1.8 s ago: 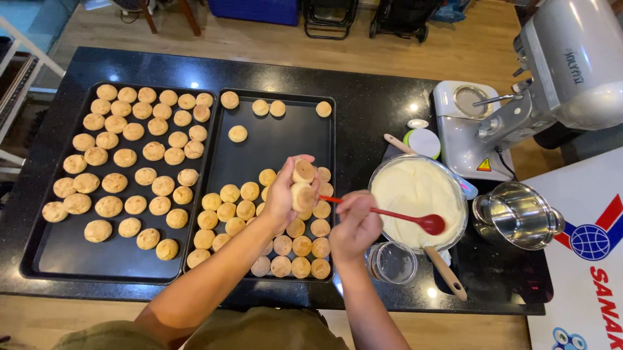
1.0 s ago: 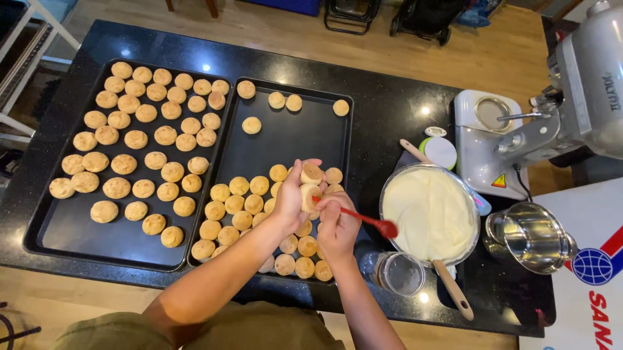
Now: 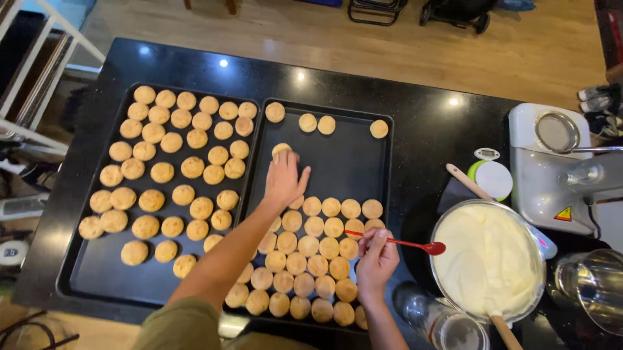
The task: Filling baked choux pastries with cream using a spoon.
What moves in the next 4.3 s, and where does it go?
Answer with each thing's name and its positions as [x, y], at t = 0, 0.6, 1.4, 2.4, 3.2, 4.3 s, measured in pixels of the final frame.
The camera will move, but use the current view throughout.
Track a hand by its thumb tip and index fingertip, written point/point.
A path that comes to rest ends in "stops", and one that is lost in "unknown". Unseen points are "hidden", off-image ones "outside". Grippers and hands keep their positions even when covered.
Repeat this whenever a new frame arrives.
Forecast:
long red spoon: [401, 242] [414, 238] [445, 250] [499, 307] [428, 277] [398, 267]
pair of choux pastries: [317, 123] [322, 118] [353, 234] [372, 244] [363, 234] [328, 206]
left hand: [313, 172]/[300, 161] [340, 129]/[332, 116] [345, 199]/[374, 205] [363, 210]/[387, 215] [347, 205]/[370, 207] [318, 190]/[323, 189]
right hand: [382, 231]/[367, 240] [396, 226]/[380, 230] [410, 236]/[393, 241] [460, 281]/[431, 276] [394, 264]/[377, 270] [376, 251]/[361, 253]

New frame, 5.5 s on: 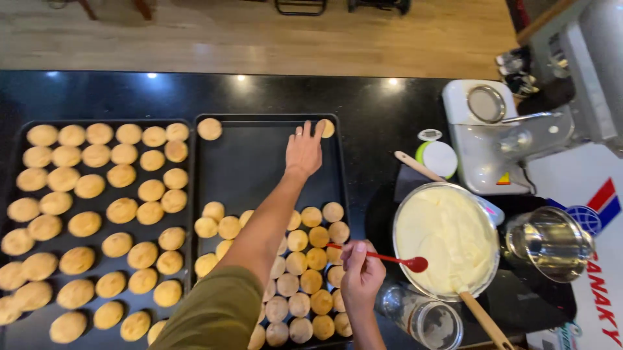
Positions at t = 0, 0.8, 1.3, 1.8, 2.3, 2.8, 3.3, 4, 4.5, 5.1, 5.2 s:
long red spoon: [385, 258] [392, 243] [396, 273] [425, 272] [410, 335] [378, 288] [340, 271] [330, 256] [341, 253] [349, 247] [342, 245]
round choux pastry: [304, 144] [321, 261] [334, 277] [346, 292] [337, 293] [319, 267] [293, 241] [267, 214] stops
round choux pastry: [325, 128] [318, 217] [340, 246] [339, 247] [328, 249] [309, 234] [279, 196] [263, 195] stops
round choux pastry: [142, 255] [142, 255] [142, 255] [142, 255] [142, 255] [142, 255] [142, 255] [142, 255] [142, 255] [196, 173] [222, 155]
left hand: [318, 147]/[320, 122] [302, 210]/[327, 207] [348, 272]/[354, 250] [344, 262]/[358, 250] [323, 267]/[348, 259] [293, 247]/[311, 237] [265, 200]/[270, 194] [190, 239]/[176, 222] [163, 230]/[154, 214] [210, 173]/[193, 155] [233, 159]/[220, 138]
right hand: [360, 244]/[345, 253] [376, 233]/[357, 241] [365, 276]/[358, 278] [392, 277]/[377, 281] [378, 332]/[363, 331] [350, 285]/[334, 297] [323, 263]/[308, 271] [312, 253]/[302, 264] [321, 257]/[313, 270] [329, 246]/[319, 258] [324, 244]/[314, 256]

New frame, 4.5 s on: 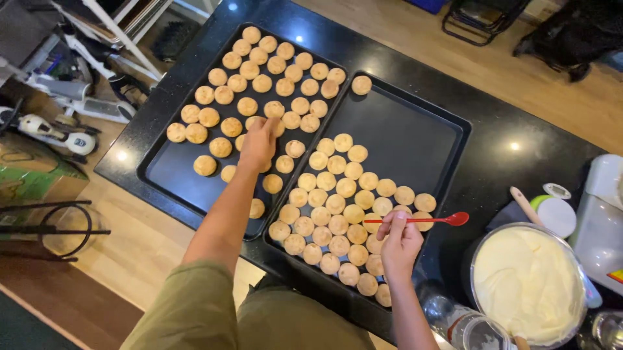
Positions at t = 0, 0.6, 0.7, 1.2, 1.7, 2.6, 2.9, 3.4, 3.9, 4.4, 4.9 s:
long red spoon: [421, 220] [426, 222] [421, 218] [427, 218] [454, 130] [485, 152] [440, 155] [450, 167] [449, 178] [440, 180] [419, 193]
round choux pastry: [361, 86] [361, 86] [361, 86] [359, 77] [393, 91] [403, 113] [407, 115] [401, 109] [380, 92] [363, 78] [363, 78]
round choux pastry: [263, 160] [334, 101] [356, 100] [376, 85] [384, 106] [394, 136] [396, 139] [393, 127] [379, 86] stops
left hand: [276, 137]/[277, 122] [338, 110]/[334, 89] [357, 110]/[358, 88] [377, 100]/[382, 76] [394, 79]/[399, 83] [391, 94]/[412, 101] [393, 93]/[415, 102] [396, 98]/[405, 99] [376, 100]/[387, 79] [330, 86]/[332, 79] [280, 125]/[275, 112]
right hand: [401, 214]/[386, 222] [409, 213]/[393, 219] [405, 209]/[389, 215] [414, 208]/[397, 212] [435, 120]/[418, 131] [454, 128]/[434, 134] [412, 134]/[403, 140] [432, 149]/[415, 152] [436, 166]/[418, 172] [421, 169]/[405, 177] [402, 183]/[386, 192]

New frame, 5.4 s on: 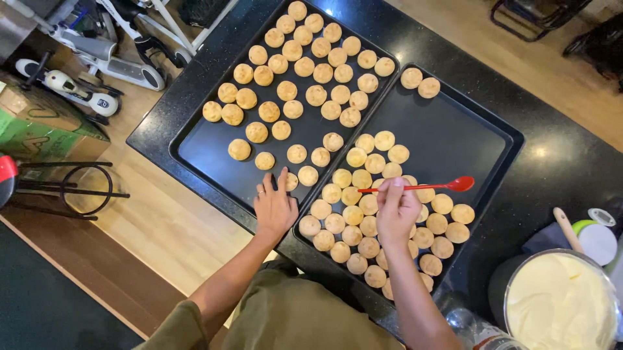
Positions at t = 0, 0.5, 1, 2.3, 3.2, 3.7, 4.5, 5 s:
long red spoon: [421, 187] [425, 199] [463, 218] [467, 247] [472, 234] [478, 222] [451, 236] [480, 287]
pair of choux pastries: [280, 182] [309, 196] [399, 221] [418, 234] [432, 228] [431, 223] [424, 212] [452, 183]
left hand: [291, 198]/[283, 168] [303, 172]/[303, 168] [371, 173]/[396, 173] [389, 181]/[413, 186] [406, 181]/[425, 184] [408, 178]/[424, 184] [398, 172]/[421, 182] [450, 182]/[447, 167]
right hand: [399, 180]/[384, 191] [404, 193]/[388, 203] [433, 201]/[416, 211] [446, 226]/[425, 229] [446, 216]/[430, 216] [447, 210]/[436, 211] [432, 225]/[419, 225] [467, 268]/[446, 269]

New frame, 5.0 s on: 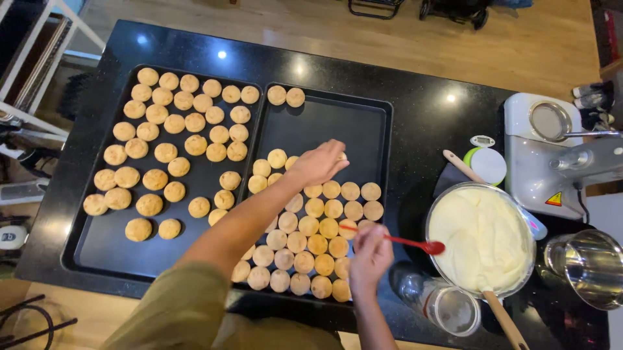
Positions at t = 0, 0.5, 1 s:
long red spoon: [394, 239] [406, 237] [383, 220]
pair of choux pastries: [337, 157] [330, 163] [324, 168]
left hand: [344, 156]/[338, 144] [333, 168]/[326, 147] [236, 175]/[233, 160]
right hand: [377, 227]/[363, 236] [389, 226]/[373, 235] [365, 214]/[351, 225]

